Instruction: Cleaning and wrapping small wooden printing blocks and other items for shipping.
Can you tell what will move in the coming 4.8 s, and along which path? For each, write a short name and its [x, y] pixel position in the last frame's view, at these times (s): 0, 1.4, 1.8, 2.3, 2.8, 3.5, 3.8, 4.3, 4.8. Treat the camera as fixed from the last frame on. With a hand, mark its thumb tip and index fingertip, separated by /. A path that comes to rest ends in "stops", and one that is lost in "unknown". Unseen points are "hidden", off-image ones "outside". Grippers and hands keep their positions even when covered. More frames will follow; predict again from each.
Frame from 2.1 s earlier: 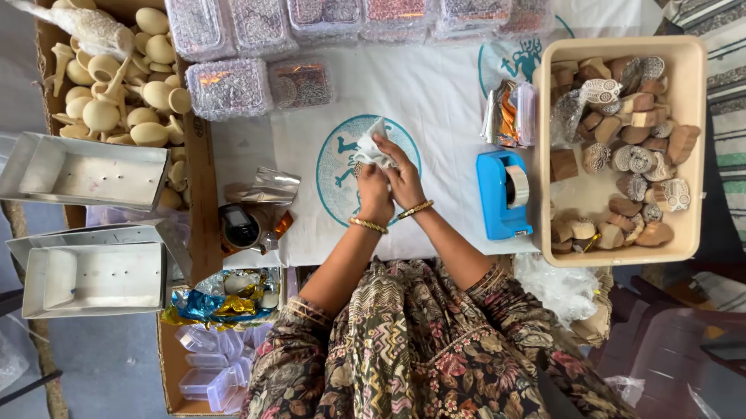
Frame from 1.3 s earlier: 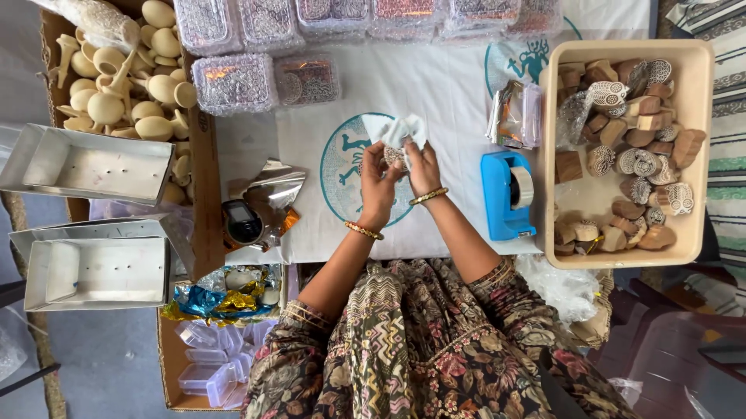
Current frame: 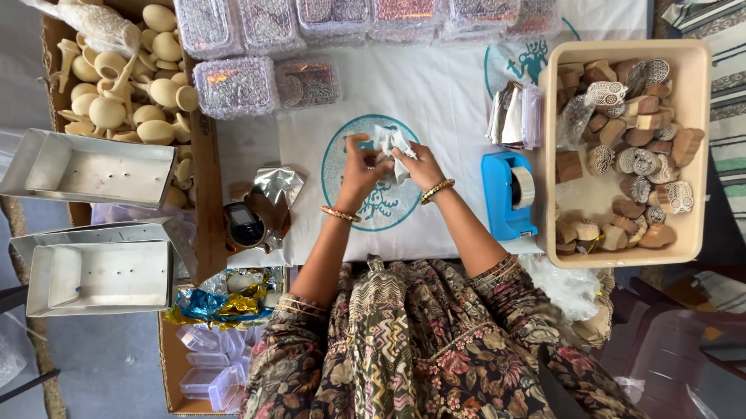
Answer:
white wiping cloth: [395, 148] [399, 147] [381, 152] [395, 153] [383, 155] [396, 143] [381, 150] [394, 144] [378, 146]
round carved wooden printing block: [382, 156] [394, 173] [383, 167] [367, 158] [373, 159] [383, 161] [365, 154] [369, 150] [359, 157]
left hand: [391, 164]/[368, 139] [398, 175]/[400, 164] [377, 163]/[380, 156] [370, 160]/[359, 154] [377, 158]/[382, 158] [391, 168]/[389, 153] [368, 151]/[349, 144] [363, 151]/[346, 143] [361, 154]/[343, 148]
right hand: [393, 151]/[389, 148] [397, 151]/[393, 144] [378, 154]/[379, 139] [391, 153]/[386, 156] [382, 159]/[384, 144] [391, 139]/[380, 137] [375, 154]/[377, 141] [388, 141]/[381, 129] [370, 152]/[362, 142]

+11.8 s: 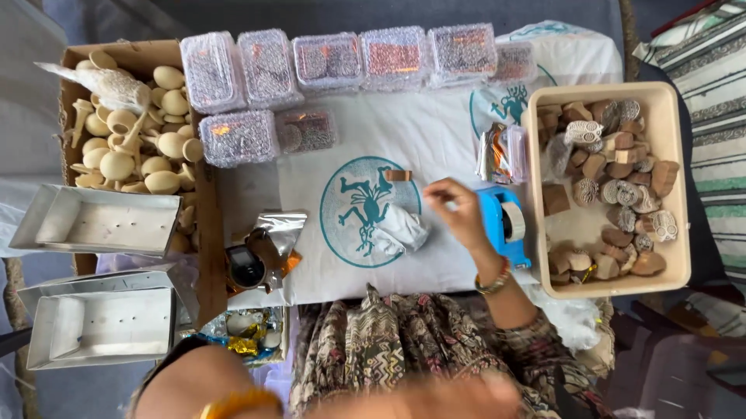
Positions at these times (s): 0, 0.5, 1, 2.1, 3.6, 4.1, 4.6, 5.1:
white wiping cloth: hidden [406, 219] [428, 203] [431, 187] [492, 233] [514, 239] [541, 244] [540, 257]
round carved wooden printing block: hidden hidden [400, 229] [379, 194] [385, 202] [390, 200] [395, 199] [390, 194]
right hand: [428, 198]/[425, 193] [398, 238]/[395, 220] [422, 213]/[424, 201] [397, 194]/[394, 179] [402, 200]/[388, 191] [405, 198]/[394, 190] [406, 206]/[402, 191] [409, 209]/[402, 194]

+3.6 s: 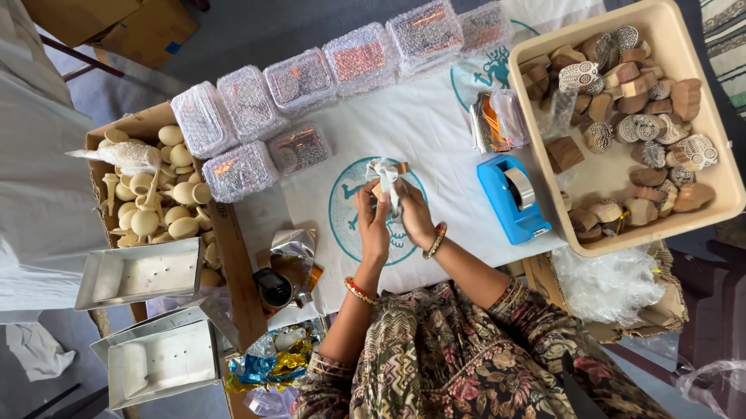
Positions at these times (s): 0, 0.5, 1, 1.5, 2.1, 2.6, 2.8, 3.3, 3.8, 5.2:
white wiping cloth: [387, 183] [393, 182] [406, 178] [391, 189] [359, 194] [341, 195] [351, 199] [341, 193] [358, 193] [354, 193]
round carved wooden printing block: [378, 190] [380, 187] [383, 183] [374, 180] [393, 185] [389, 188] [372, 187] [366, 197] [374, 196] [373, 200]
left hand: [383, 194]/[382, 181] [377, 195]/[382, 189] [388, 186]/[376, 171] [392, 193]/[363, 178] [413, 206]/[399, 180] [414, 204]/[395, 173] [385, 188]/[358, 173] [381, 195]/[355, 172] [377, 198]/[370, 186] [376, 200]/[366, 187]
right hand: [399, 184]/[385, 179] [399, 181]/[387, 176] [401, 189]/[394, 175] [405, 191]/[395, 177] [418, 175]/[399, 164] [416, 177]/[405, 160] [406, 194]/[400, 177] [391, 203]/[391, 174] [395, 194]/[386, 177] [397, 193]/[394, 174]

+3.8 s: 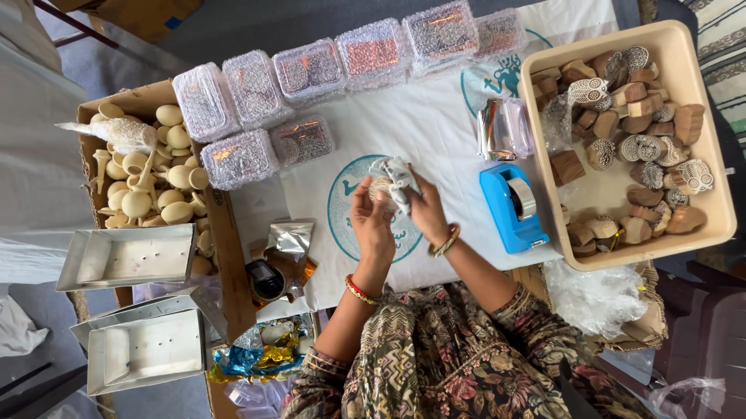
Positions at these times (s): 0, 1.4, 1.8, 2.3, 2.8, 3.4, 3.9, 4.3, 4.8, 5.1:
white wiping cloth: [397, 180] [397, 180] [390, 182] [381, 178] [373, 184] [378, 190] [369, 201] [389, 185] [400, 176] [395, 186]
left hand: [383, 192]/[377, 180] [382, 195]/[373, 181] [394, 203]/[378, 174] [370, 189]/[375, 180] [371, 192]/[371, 172] [381, 195]/[375, 176] [370, 193]/[376, 177] [371, 193]/[375, 178] [381, 195]/[377, 183] [390, 202]/[380, 181]
right hand: [401, 190]/[393, 172] [404, 190]/[403, 170] [395, 195]/[395, 173] [394, 195]/[385, 170] [393, 201]/[375, 173] [393, 205]/[378, 180] [389, 209]/[365, 199] [404, 197]/[383, 177] [408, 191]/[397, 167] [397, 194]/[389, 174]

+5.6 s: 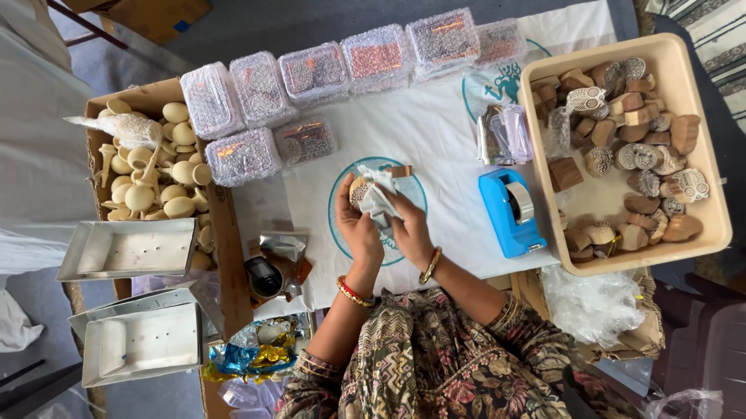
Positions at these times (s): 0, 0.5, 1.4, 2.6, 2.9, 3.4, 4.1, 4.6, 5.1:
white wiping cloth: [378, 194] [372, 200] [383, 192] [405, 186] [390, 197] [413, 185] [402, 202] [421, 190] [406, 193]
round carved wooden printing block: [360, 193] hidden hidden [390, 202] [368, 188] [332, 197] stops
narrow brown wooden printing block: [400, 171] [400, 171] [400, 171] [400, 171] [400, 171] [400, 171] [391, 166] [397, 189] [395, 186]
left hand: [373, 205]/[351, 175] [356, 197]/[364, 179] [385, 208]/[388, 184] [402, 209]/[393, 197] [375, 195]/[372, 185] [333, 191]/[325, 189] [390, 178]/[390, 175] [403, 199]/[397, 185] [393, 194]/[390, 176]
right hand: [387, 209]/[378, 183] [384, 212]/[371, 186] [390, 197]/[381, 176] [415, 192]/[407, 176] [393, 207]/[393, 182] [424, 196]/[416, 176] [417, 216]/[407, 203] [426, 202]/[432, 176] [415, 200]/[407, 184]

